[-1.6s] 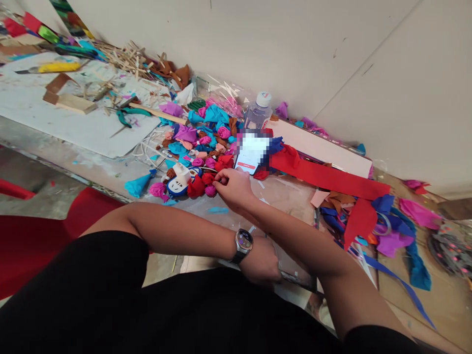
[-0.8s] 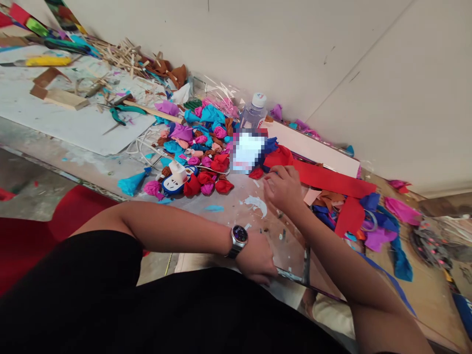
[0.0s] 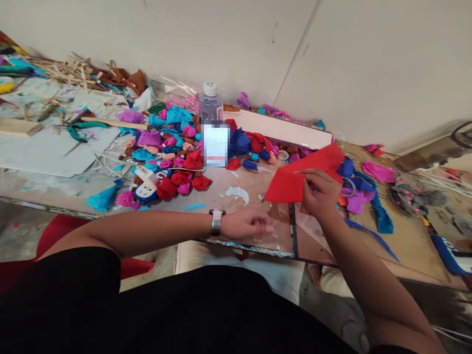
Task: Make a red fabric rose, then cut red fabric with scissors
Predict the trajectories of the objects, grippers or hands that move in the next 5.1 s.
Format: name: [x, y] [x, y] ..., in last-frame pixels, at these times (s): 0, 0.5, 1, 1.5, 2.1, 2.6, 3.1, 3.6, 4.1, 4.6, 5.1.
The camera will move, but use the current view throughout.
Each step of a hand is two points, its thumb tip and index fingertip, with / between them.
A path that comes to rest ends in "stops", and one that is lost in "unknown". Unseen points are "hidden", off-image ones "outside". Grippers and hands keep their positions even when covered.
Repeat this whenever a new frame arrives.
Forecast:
large red fabric sheet: [302, 175] [298, 205] [275, 198] [283, 202] [280, 205] [281, 198] [300, 182] [286, 184] [271, 190] [278, 184] [272, 176]
left hand: [278, 233]/[264, 235] [280, 206]/[264, 209] [270, 188]/[254, 199] [272, 199]/[256, 201] [268, 205]/[257, 200] [265, 193]/[259, 188] [266, 199]/[267, 196] [263, 199]/[267, 187] [263, 195]/[256, 166] [263, 202]/[263, 177] [260, 193]/[262, 175]
right hand: [303, 179]/[298, 184] [300, 228]/[293, 228] [308, 181]/[296, 171] [310, 174]/[300, 166] [303, 191]/[292, 187] [312, 175]/[304, 173] [320, 181]/[310, 176] [309, 140]/[313, 148] [292, 160]/[297, 149] unknown

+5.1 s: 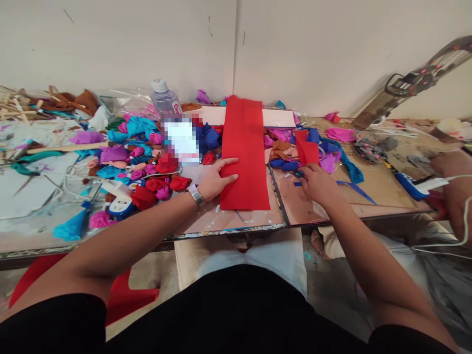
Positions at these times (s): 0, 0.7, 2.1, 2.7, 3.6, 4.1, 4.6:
left hand: [239, 176]/[238, 159] [242, 182]/[243, 170] [243, 181]/[240, 158] [243, 185]/[243, 161] stops
right hand: [301, 178]/[298, 172] [303, 175]/[298, 173] [258, 216]/[245, 215] stops

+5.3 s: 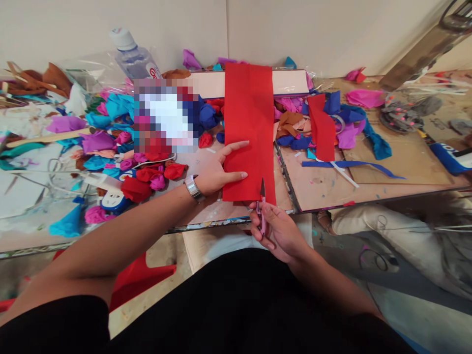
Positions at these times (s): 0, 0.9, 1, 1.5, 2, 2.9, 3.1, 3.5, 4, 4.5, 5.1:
large red fabric sheet: [249, 133] [249, 133] [249, 133] [251, 136] [251, 136] [251, 138] [252, 139] [254, 141] stops
pink thread snips scissors: [263, 207] [262, 208] [262, 208] [264, 204] [264, 202] [264, 202] [265, 200] stops
left hand: [249, 176]/[249, 143] [249, 178]/[249, 143] [249, 178]/[249, 143] [251, 181]/[251, 145] [251, 182]/[252, 146] [252, 183]/[252, 146] [252, 185]/[254, 147] [253, 188]/[255, 145] stops
right hand: [262, 202]/[251, 208] [262, 201]/[254, 211] [263, 201]/[254, 210] [266, 197]/[261, 213] [264, 194]/[261, 210] [264, 194]/[262, 209] [267, 192]/[262, 210] stops

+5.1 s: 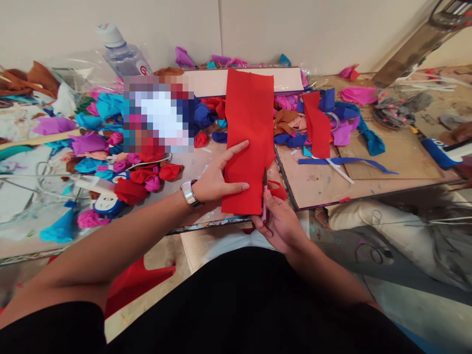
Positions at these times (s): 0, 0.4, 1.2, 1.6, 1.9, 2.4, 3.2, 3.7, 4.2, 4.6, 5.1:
large red fabric sheet: [249, 142] [249, 143] [247, 143] [244, 147] [244, 148] [246, 149] [249, 154] stops
pink thread snips scissors: [265, 198] [266, 196] [261, 203] [259, 205] [257, 206] [265, 208] [272, 209] [270, 208] [271, 207] [269, 207] [268, 205]
left hand: [251, 188]/[250, 142] [251, 190]/[251, 142] [243, 165]/[240, 142] [245, 169]/[238, 148] [244, 168]/[238, 150] [240, 161]/[240, 155] [247, 173]/[250, 163] [246, 172]/[248, 170] stops
right hand: [266, 188]/[259, 205] [268, 186]/[260, 204] [264, 202]/[253, 204] [261, 204]/[253, 212] [259, 207]/[252, 211] [268, 206]/[260, 208] [275, 210]/[265, 211] [270, 211]/[262, 208] [274, 208]/[265, 205] [271, 207]/[265, 209] [269, 205]/[263, 210]

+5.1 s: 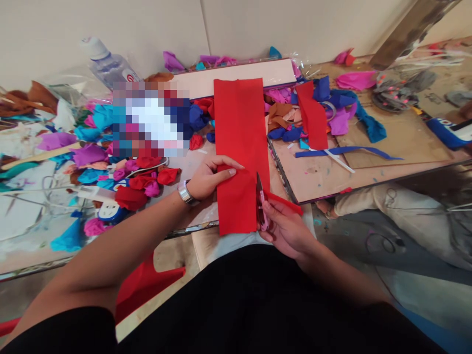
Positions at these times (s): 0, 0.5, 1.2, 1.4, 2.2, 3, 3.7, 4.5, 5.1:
right hand: [263, 201]/[259, 207] [260, 201]/[256, 209] [258, 202]/[255, 202] [258, 202]/[254, 203] [259, 204]/[257, 211] [259, 200]/[252, 203] [258, 201]/[252, 203] [260, 198]/[249, 197] [259, 198]/[250, 198]

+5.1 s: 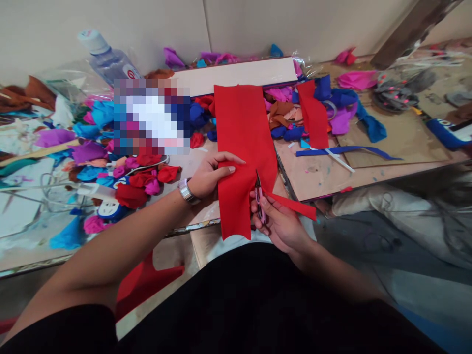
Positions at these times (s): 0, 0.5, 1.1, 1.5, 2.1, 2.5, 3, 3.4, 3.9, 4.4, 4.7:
left hand: [238, 169]/[242, 165] [241, 166]/[242, 159] [241, 168]/[243, 162] [241, 169]/[242, 162] [240, 172]/[243, 165] [241, 173]/[243, 167] [241, 174]/[243, 168] [241, 173]/[243, 168] [241, 173]/[243, 167] [238, 161]/[242, 152] [241, 168]/[243, 157]
right hand: [260, 196]/[251, 196] [262, 196]/[252, 194] [265, 194]/[252, 191] [258, 202]/[249, 201] [268, 188]/[257, 205] [264, 189]/[255, 205] [269, 185]/[259, 207] [266, 188]/[259, 210] [265, 188]/[260, 209] [264, 191]/[259, 211] [267, 188]/[259, 210]

